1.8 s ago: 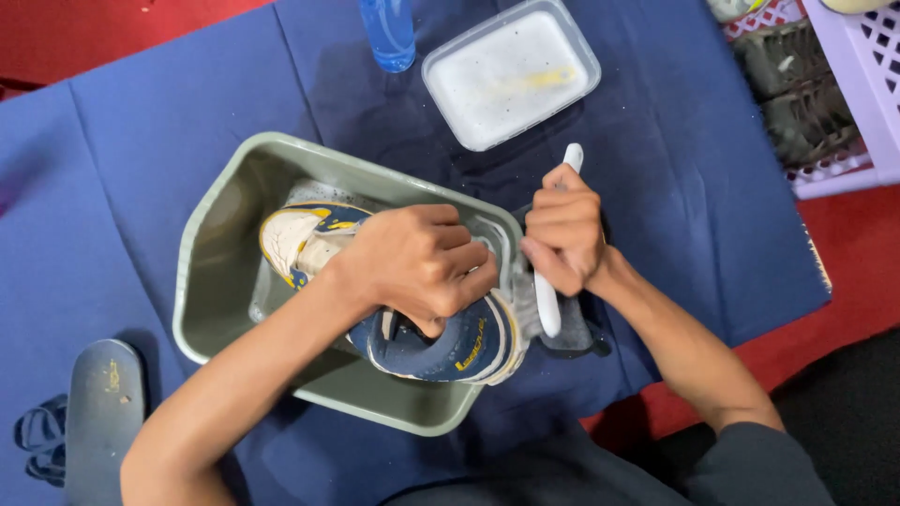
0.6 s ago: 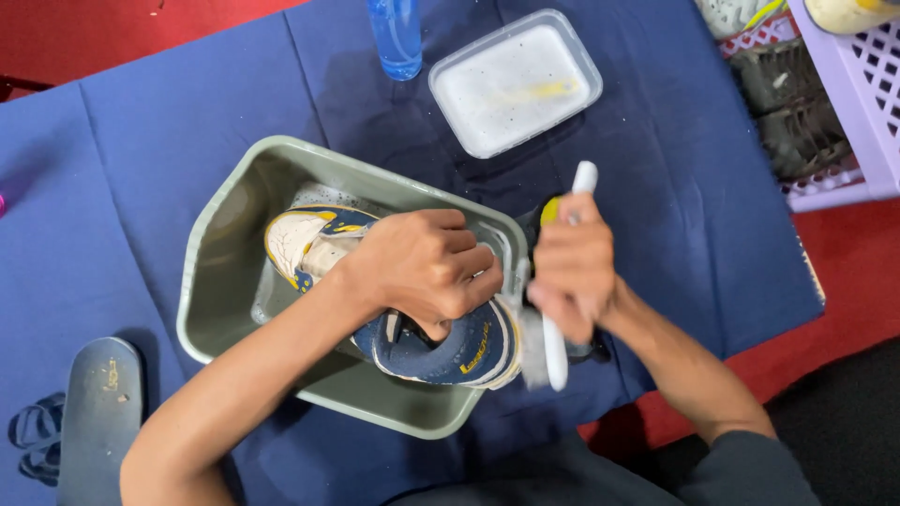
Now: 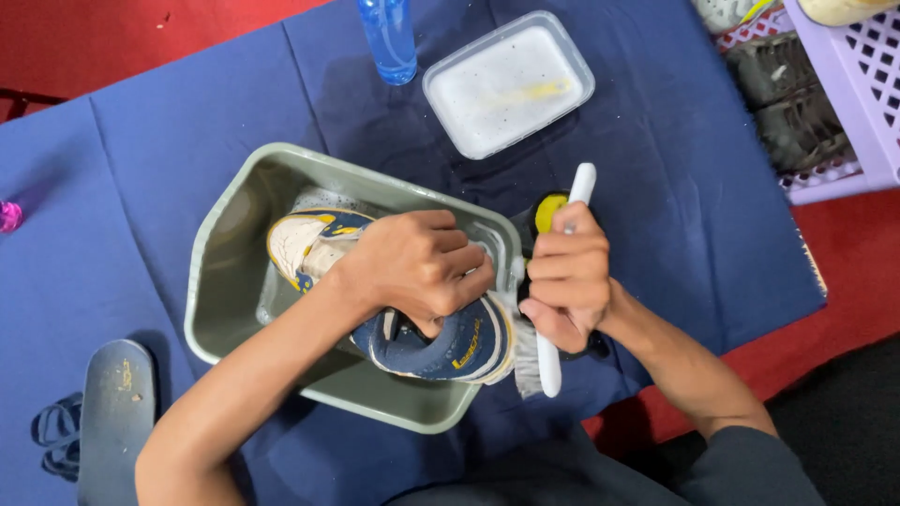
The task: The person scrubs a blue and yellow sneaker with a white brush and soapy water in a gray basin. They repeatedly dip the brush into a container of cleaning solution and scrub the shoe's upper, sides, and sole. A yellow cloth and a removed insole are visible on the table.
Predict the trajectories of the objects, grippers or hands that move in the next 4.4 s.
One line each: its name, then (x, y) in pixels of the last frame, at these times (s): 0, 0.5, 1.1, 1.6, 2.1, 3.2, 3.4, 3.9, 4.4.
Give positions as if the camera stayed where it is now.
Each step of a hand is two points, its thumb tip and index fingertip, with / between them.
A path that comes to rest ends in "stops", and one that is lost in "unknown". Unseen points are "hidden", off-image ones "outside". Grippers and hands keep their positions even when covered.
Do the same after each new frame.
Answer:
blue, white and yellow sneaker: (394, 297) (394, 296) (394, 297) (392, 297) (394, 298) (348, 266) stops
white scrub brush: (558, 281) (561, 261) (563, 261) (561, 261) (541, 260) (562, 79) (554, 107) (523, 128) (542, 117)
left hand: (457, 286)/(457, 281) (458, 284)/(458, 281) (461, 284)/(461, 281) (458, 281)/(463, 277) (449, 291)/(457, 279) (386, 237)/(371, 225) (402, 239)/(367, 229) (395, 236)/(371, 230) (394, 238)/(370, 233)
right hand: (522, 295)/(558, 309) (527, 257)/(557, 276) (532, 261)/(558, 278) (529, 263)/(558, 280) (504, 228)/(541, 267) (564, 51)/(562, 71) (536, 126)/(533, 83) (530, 136)/(517, 126) (510, 125)/(502, 116)

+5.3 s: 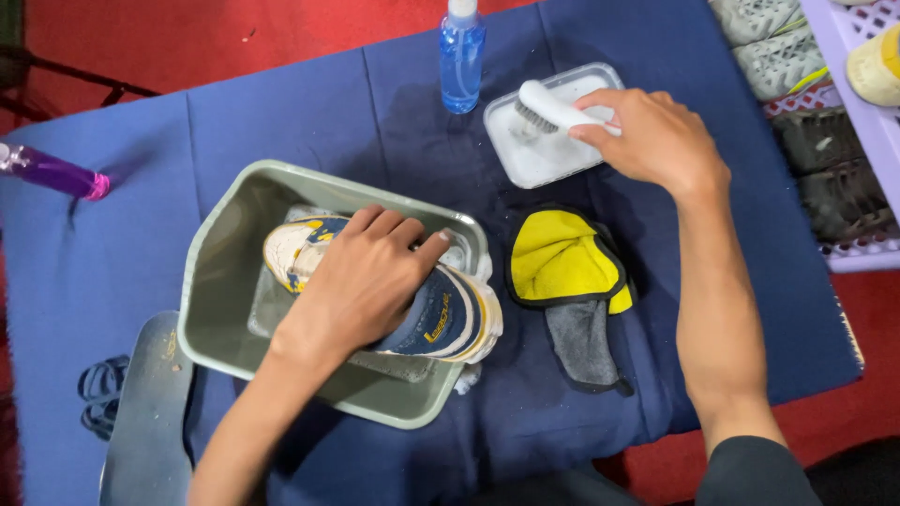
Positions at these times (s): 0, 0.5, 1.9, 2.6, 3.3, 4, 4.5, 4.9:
blue, white and yellow sneaker: (388, 285) (387, 283) (393, 280) (360, 301) (371, 293) (362, 291) (358, 293) (353, 293)
white scrub brush: (591, 126) (597, 156) (638, 131) (644, 135) (640, 127) (654, 129) (518, 214) (521, 233)
left hand: (405, 263)/(438, 239) (411, 252)/(449, 238) (418, 258)/(458, 261) (376, 302)/(394, 293) (385, 273)/(401, 280) (375, 279)/(394, 292) (373, 291)/(390, 295) (366, 295)/(388, 292)
right hand: (577, 135)/(581, 106) (563, 166)/(562, 146) (597, 140)/(612, 108) (608, 143)/(611, 122) (608, 132)/(617, 116) (604, 129)/(622, 122) (501, 228)/(486, 217) (484, 269)/(459, 250)

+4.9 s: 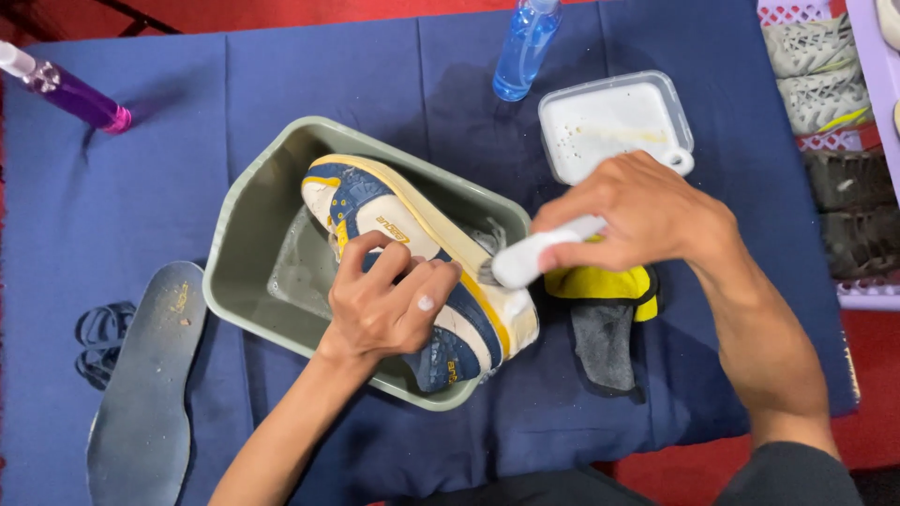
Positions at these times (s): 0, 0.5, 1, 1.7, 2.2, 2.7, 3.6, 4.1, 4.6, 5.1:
blue, white and yellow sneaker: (418, 266) (417, 261) (412, 260) (418, 259) (416, 259) (411, 259) (403, 259) (388, 267) (372, 271) (377, 271)
white scrub brush: (584, 228) (604, 237) (607, 274) (670, 172) (690, 227) (737, 214) (574, 257) (528, 219) (515, 287) (510, 237)
left hand: (435, 269)/(449, 269) (429, 261)/(451, 267) (423, 259)/(449, 265) (420, 257)/(452, 265) (424, 253)/(453, 265) (419, 261)/(449, 263) (426, 256)/(448, 267) (436, 277)/(438, 292) (419, 288)/(431, 298) (425, 288)/(431, 301)
right hand: (540, 260)/(514, 238) (584, 270)/(565, 244) (571, 323)/(571, 285) (636, 163)/(648, 146) (658, 212)/(665, 191) (707, 200)/(711, 185) (558, 363)/(512, 286) (461, 254)/(512, 252) (456, 338)/(509, 325) (462, 266)/(503, 266)

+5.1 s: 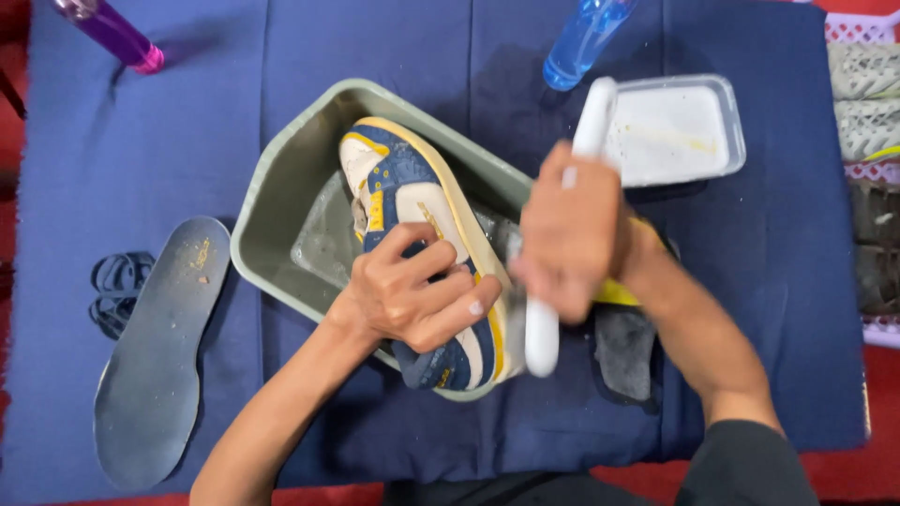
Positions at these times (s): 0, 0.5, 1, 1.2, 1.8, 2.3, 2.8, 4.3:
white scrub brush: (567, 229) (597, 196) (590, 234) (578, 273) (580, 265) (589, 260) (597, 229) (589, 277)
right hand: (512, 253)/(554, 258) (533, 213)/(585, 230) (524, 260)/(564, 267) (514, 312)/(563, 309) (517, 304)/(559, 300) (517, 304)/(569, 304) (527, 259)/(571, 268) (516, 327)/(564, 323)

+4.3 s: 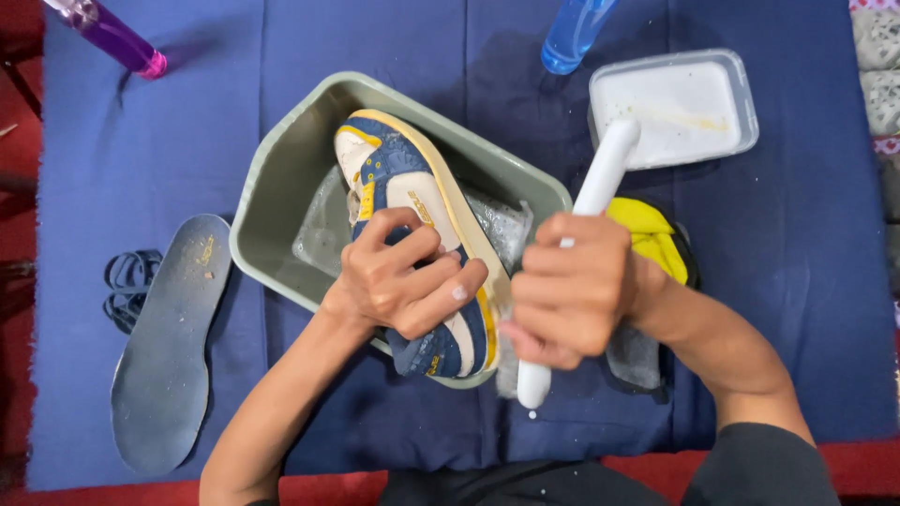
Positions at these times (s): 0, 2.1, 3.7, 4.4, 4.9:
white scrub brush: (571, 264) (650, 178) (650, 178) (648, 182) (658, 217)
blue spray bottle: (577, 27) hidden hidden (546, 30) (546, 30)
left hand: (450, 257)/(471, 267) (439, 253)/(460, 262) (432, 242)/(454, 262) stops

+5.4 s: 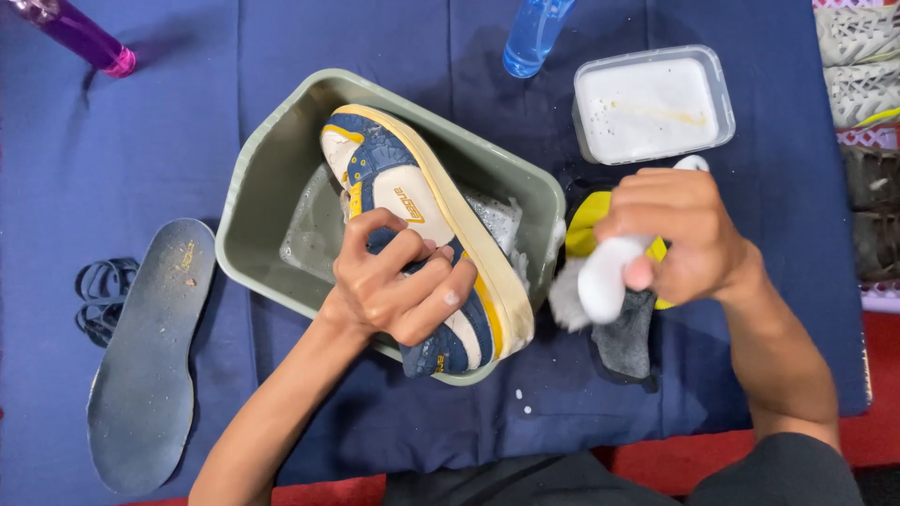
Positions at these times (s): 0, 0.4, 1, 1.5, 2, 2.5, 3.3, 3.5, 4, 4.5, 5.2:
white scrub brush: (633, 246) (607, 200) (543, 225) (558, 195) (561, 222) (565, 252) (576, 244) (585, 203) (585, 221) (580, 256) (591, 192)
right hand: (622, 268)/(602, 253) (532, 248)/(593, 245) (494, 259)/(548, 248) (498, 238)/(550, 233) (498, 266)/(546, 253) (499, 282)/(546, 265) (500, 277)/(549, 258) (504, 259)/(555, 241) (502, 265)/(557, 253) (501, 290)/(551, 274) (507, 240)/(558, 233)

